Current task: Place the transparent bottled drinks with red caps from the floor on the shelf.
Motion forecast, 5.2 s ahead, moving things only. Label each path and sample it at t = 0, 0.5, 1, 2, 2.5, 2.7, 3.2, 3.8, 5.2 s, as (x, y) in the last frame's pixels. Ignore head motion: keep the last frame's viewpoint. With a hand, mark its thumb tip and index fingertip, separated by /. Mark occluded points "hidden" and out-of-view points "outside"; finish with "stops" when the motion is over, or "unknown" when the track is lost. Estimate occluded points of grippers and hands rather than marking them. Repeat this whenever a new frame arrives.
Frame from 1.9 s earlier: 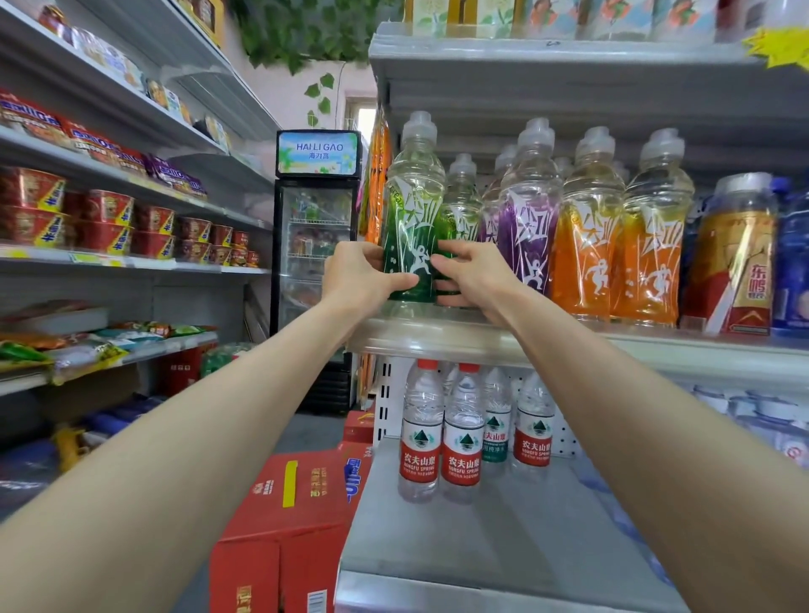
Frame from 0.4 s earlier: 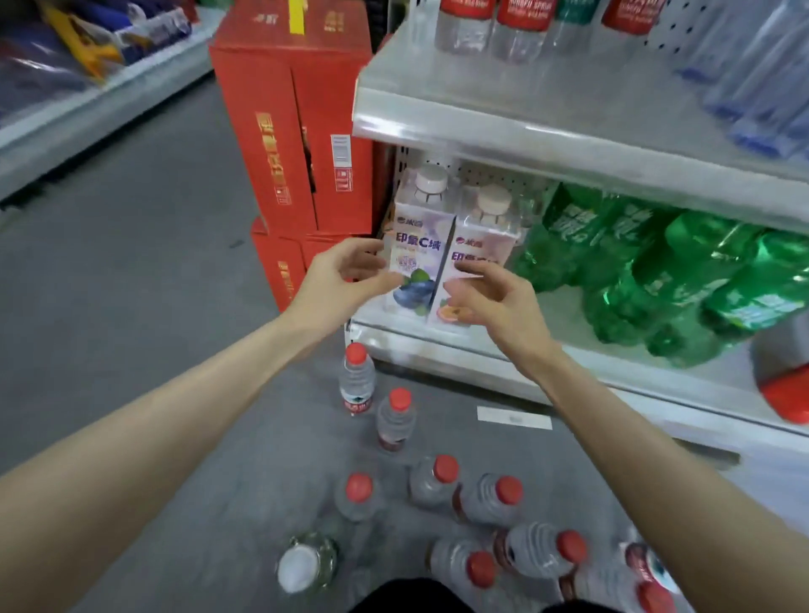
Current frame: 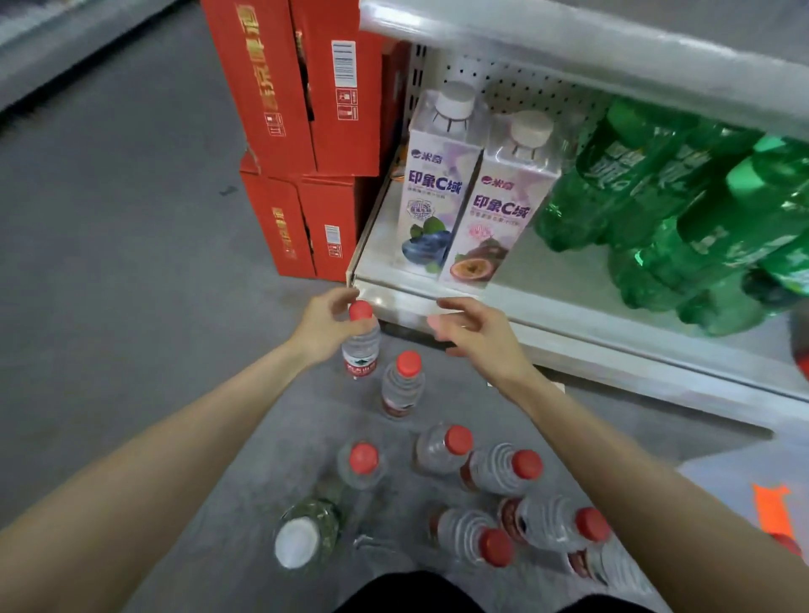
red-capped clear water bottle: (362, 341) (359, 325) (422, 105) outside outside outside outside outside hidden
left hand: (370, 326)/(356, 292) (367, 291)/(362, 272) outside outside outside outside outside outside (482, 412)/(470, 399)
right hand: (429, 318)/(433, 302) (424, 300)/(430, 282) (420, 185)/(425, 121) outside outside outside outside outside (550, 443)/(553, 419)

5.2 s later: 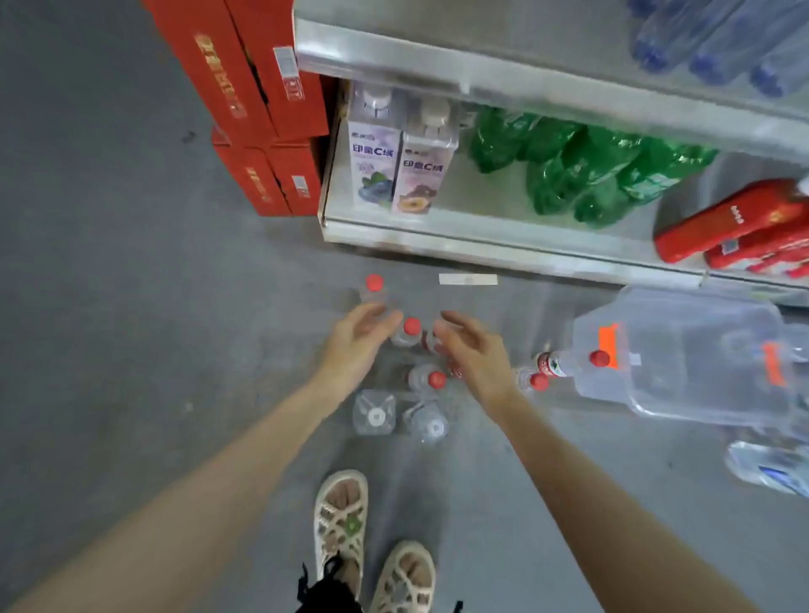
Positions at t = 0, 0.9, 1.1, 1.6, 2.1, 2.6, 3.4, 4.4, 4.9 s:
left hand: (400, 315)/(398, 308) (374, 416)/(373, 414) (387, 419)/(389, 420) outside unknown
right hand: (434, 323)/(437, 312) (424, 431)/(430, 416) (438, 435)/(443, 420) unknown

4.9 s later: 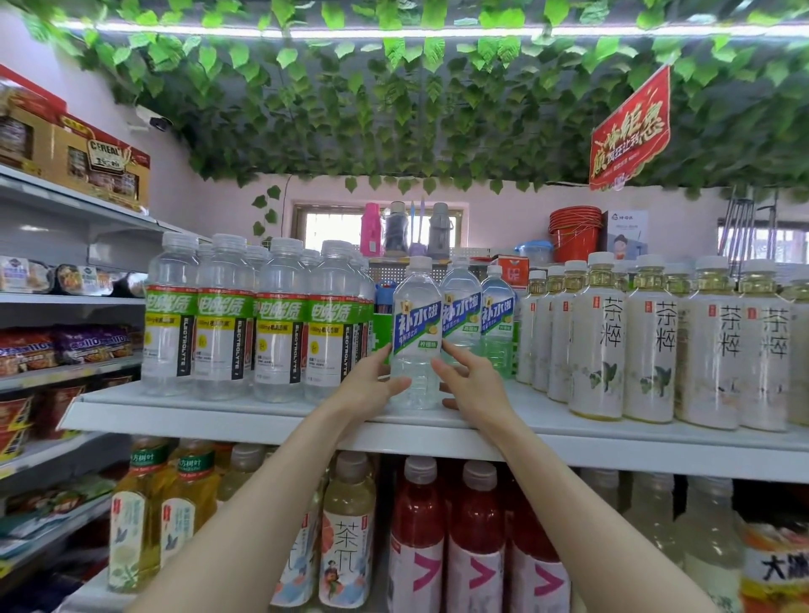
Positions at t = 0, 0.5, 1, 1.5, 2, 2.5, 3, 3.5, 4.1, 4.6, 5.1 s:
left hand: (413, 376)/(403, 338) (410, 374)/(407, 340) (404, 353)/(394, 329) (285, 369)/(274, 333) outside outside unknown
right hand: (434, 355)/(439, 333) (433, 356)/(440, 334) (433, 335)/(447, 313) (348, 338)/(363, 320) outside/(33, 583) outside outside unknown

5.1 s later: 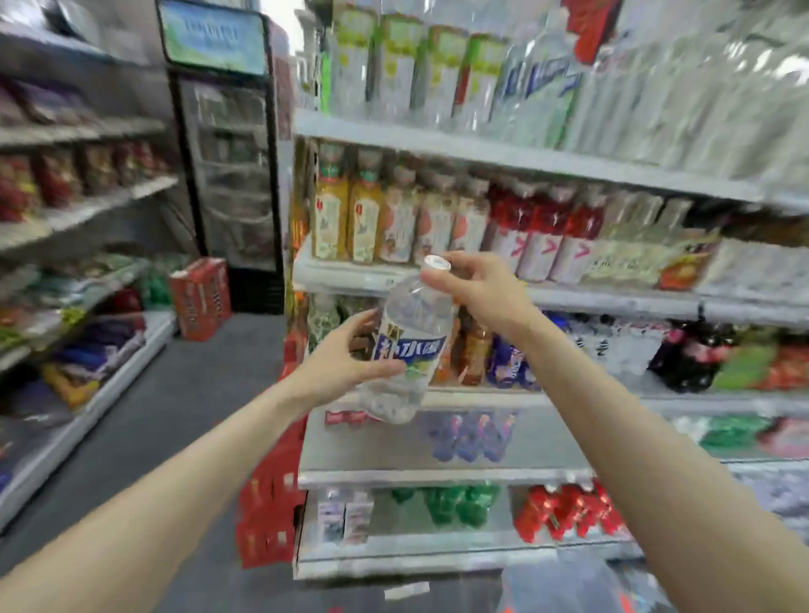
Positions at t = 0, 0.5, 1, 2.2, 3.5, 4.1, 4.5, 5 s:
white-capped clear bottle with blue label: (408, 344) (599, 191) (686, 95) (606, 97) (596, 96) (586, 98) (585, 97) (601, 97)
left hand: (413, 367)/(386, 311) (609, 222)/(581, 167) (697, 118)/(670, 72) (620, 99)/(605, 89) (597, 74)/(573, 96) (589, 75)/(561, 102) (590, 75)/(559, 102) (620, 75)/(596, 92)
right hand: (421, 271)/(421, 282) (656, 43)/(631, 76) (741, 46)/(732, 3) (630, 65)/(633, 43) (622, 82)/(591, 92) (609, 85)/(584, 96) (606, 88)/(585, 100) (634, 75)/(610, 81)

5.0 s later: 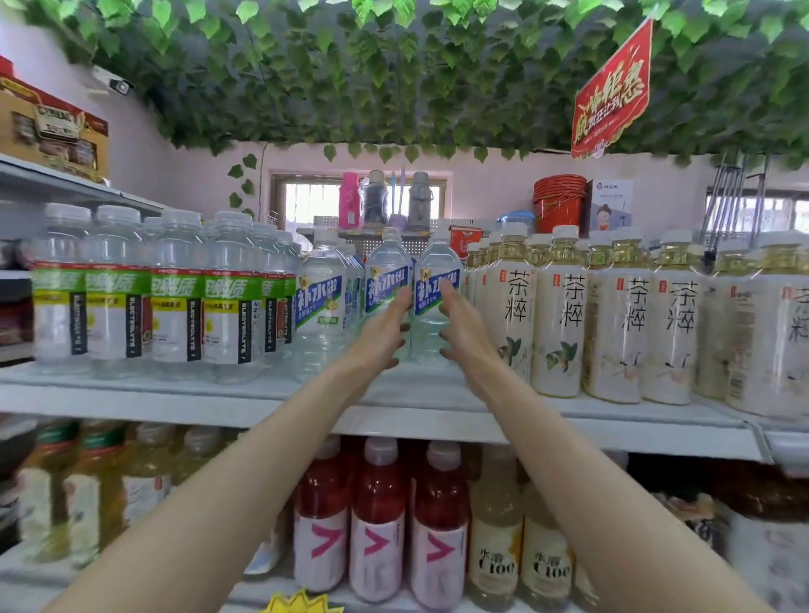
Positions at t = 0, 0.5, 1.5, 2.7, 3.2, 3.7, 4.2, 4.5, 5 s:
left hand: (409, 283)/(413, 297) (316, 434)/(306, 399) outside outside outside outside outside outside outside
right hand: (440, 278)/(438, 281) (367, 392)/(366, 377) outside outside outside outside outside outside outside

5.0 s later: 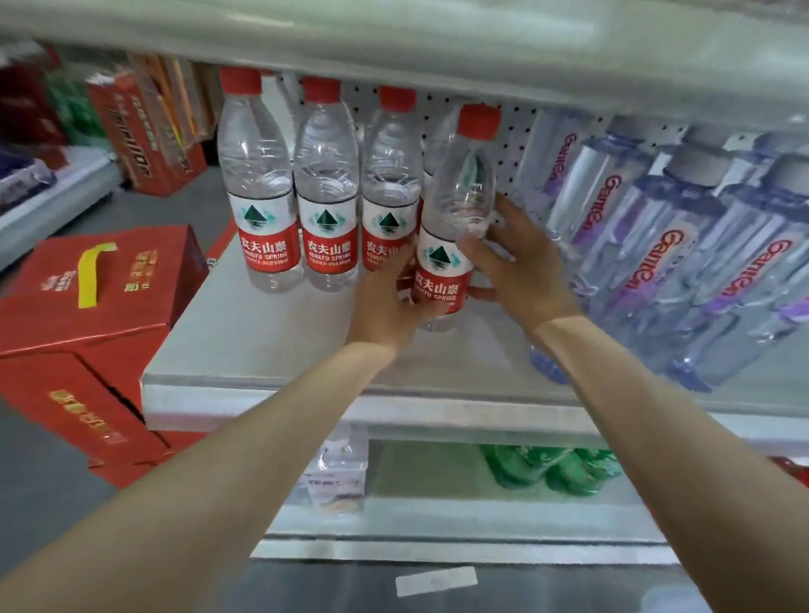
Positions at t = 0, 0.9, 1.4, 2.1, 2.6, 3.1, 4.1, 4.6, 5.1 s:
red-capped clear water bottle: (454, 225) (454, 204) stops
red-capped clear water bottle: outside outside outside outside outside outside (358, 525) (302, 333) (237, 257)
left hand: (447, 306)/(425, 249) (431, 277)/(424, 256) (439, 281)/(425, 252) (466, 533)/(449, 471) outside outside (345, 469)/(357, 444) (186, 311)/(235, 278) (123, 275)/(196, 254)
right hand: (459, 235)/(474, 194) (464, 250)/(458, 251) (471, 251)/(454, 252) (520, 473)/(526, 440) outside outside (362, 572)/(358, 500) (294, 382)/(300, 304) (214, 283)/(228, 242)

